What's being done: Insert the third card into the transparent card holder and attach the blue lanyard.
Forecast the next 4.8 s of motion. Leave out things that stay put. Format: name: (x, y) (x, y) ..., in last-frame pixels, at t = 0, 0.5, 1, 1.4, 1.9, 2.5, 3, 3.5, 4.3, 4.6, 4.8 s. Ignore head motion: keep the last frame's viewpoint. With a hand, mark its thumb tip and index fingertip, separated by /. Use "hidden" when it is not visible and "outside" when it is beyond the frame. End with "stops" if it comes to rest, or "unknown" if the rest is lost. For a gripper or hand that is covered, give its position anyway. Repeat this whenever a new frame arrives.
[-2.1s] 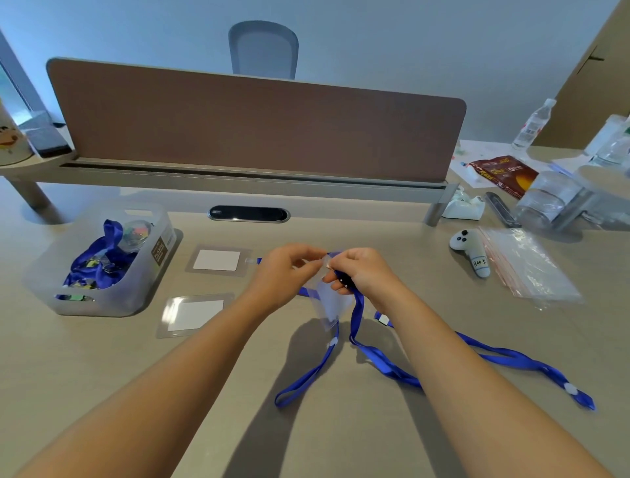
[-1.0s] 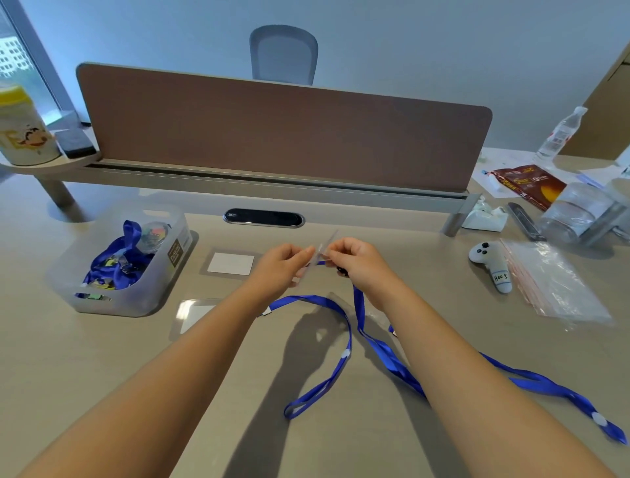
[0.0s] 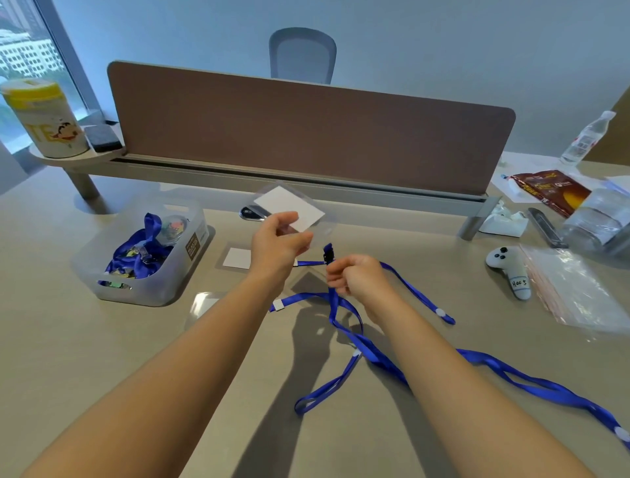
clear card holder with white card: (289, 207) (267, 207) (330, 186) (294, 184) (241, 224) (237, 242) stops
blue lanyard with black buckle: (356, 340) (363, 241) (472, 203) (442, 191) (365, 225) (360, 238) stops
clear card holder with white card: (204, 306) (204, 306) (204, 306) (204, 306) (204, 306) (204, 306) (204, 306) (236, 310) (247, 296) (250, 291) (257, 296)
blue lanyard with white clasp: (356, 353) (356, 353) (356, 353) (356, 353) (356, 353) (356, 353) (356, 353) (370, 324) (347, 409) (360, 403) (362, 379)
left hand: (308, 230)/(297, 211) (300, 224)/(279, 202) (364, 207)/(343, 186) (325, 198)/(307, 184) (265, 237)/(255, 224) (251, 251)/(244, 234) (238, 307)/(234, 291) (246, 326)/(241, 292) (244, 289)/(250, 276) (244, 269)/(254, 255) (257, 267)/(259, 259)
right hand: (348, 275)/(324, 271) (327, 265)/(354, 226) (447, 196)/(464, 191) (421, 186)/(452, 175) (349, 224)/(370, 216) (340, 248)/(345, 246) (304, 292)/(304, 290) (276, 303)/(275, 288) (264, 292)/(259, 291) (261, 272)/(256, 279) (263, 267)/(258, 274)

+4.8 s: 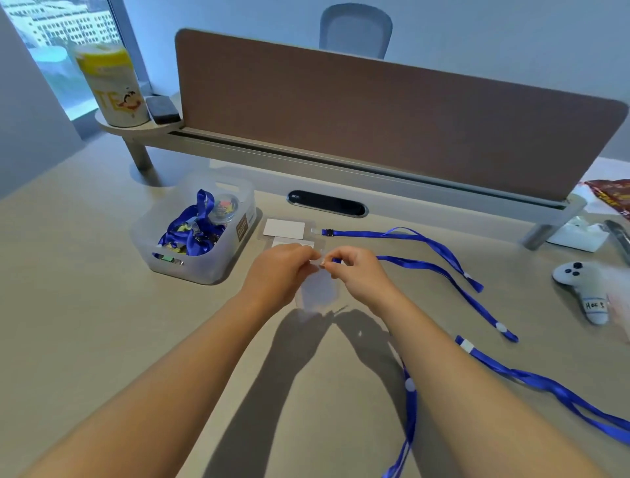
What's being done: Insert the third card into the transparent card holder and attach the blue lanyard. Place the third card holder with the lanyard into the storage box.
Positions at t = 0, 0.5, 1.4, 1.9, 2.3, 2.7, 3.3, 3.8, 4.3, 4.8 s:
clear card holder with white card: (317, 290) (330, 296) (316, 272) (295, 227) (282, 236) (295, 282) (282, 295) (212, 238) (127, 175) (162, 177)
blue lanyard with white clasp: (409, 386) (383, 380) (356, 382) (363, 364) (329, 322) (361, 363) (321, 313) (294, 291) (191, 210) (195, 227)
left hand: (318, 258)/(318, 250) (341, 252)/(340, 256) (313, 250)/(317, 243) (290, 223)/(294, 213) (275, 233)/(279, 225) (287, 282)/(293, 274) (278, 292)/(282, 284) (205, 239)/(213, 232) (115, 176)/(125, 168) (158, 175)/(164, 170)
right hand: (323, 260)/(317, 266) (341, 256)/(336, 264) (327, 237)/(323, 248) (318, 228)/(318, 241) (326, 213)/(321, 206) (329, 320)/(327, 327) (342, 323)/(334, 316) (275, 251)/(270, 246) (189, 174)/(194, 170) (210, 200)/(217, 193)

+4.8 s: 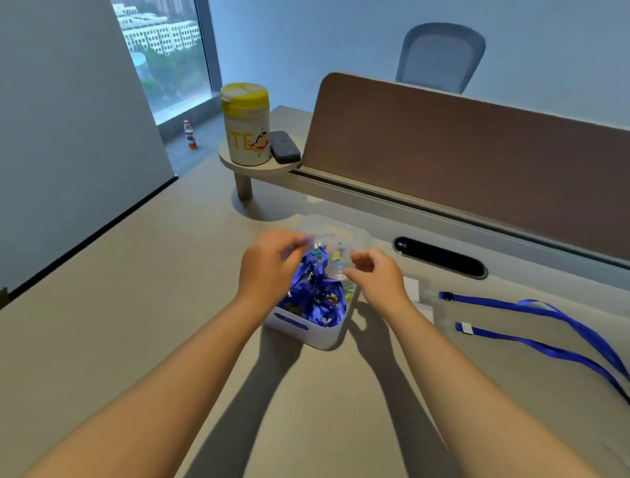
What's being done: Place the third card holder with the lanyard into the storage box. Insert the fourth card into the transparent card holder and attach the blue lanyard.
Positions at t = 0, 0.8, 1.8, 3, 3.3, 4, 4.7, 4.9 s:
clear card holder with white card: (310, 243) outside outside outside outside (627, 447) (624, 449) outside
left hand: (306, 242)/(309, 234) (628, 443)/outside outside outside outside outside outside (615, 417)/outside
right hand: (346, 266)/(348, 254) outside outside outside outside outside outside outside

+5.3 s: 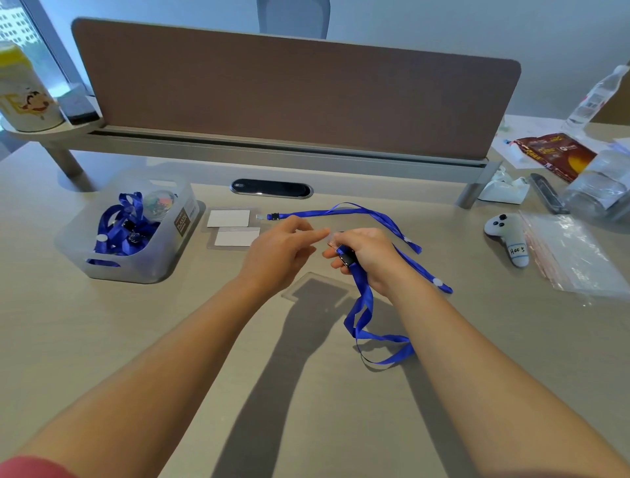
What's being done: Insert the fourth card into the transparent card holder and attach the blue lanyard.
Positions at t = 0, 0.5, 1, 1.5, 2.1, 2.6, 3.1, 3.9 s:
clear card holder with white card: (320, 241) (312, 251) (318, 238) (316, 237) (317, 243) (305, 229) (273, 217) (304, 219)
blue lanyard with clear strap: (358, 323) (360, 308) (362, 304) (359, 303) (358, 298) (347, 298) (305, 312) (408, 211)
left hand: (311, 245)/(327, 225) (318, 226)/(321, 228) (319, 217)/(315, 220) (316, 218)/(316, 221) (312, 213)/(309, 217) (306, 247)/(291, 209) (269, 212)/(273, 203) (298, 220)/(312, 213)
right hand: (330, 236)/(323, 246) (327, 232)/(318, 236) (326, 223)/(317, 228) (321, 224)/(314, 229) (315, 216)/(310, 224) (313, 217)/(303, 222) (319, 232)/(299, 232) (381, 196)/(415, 185)

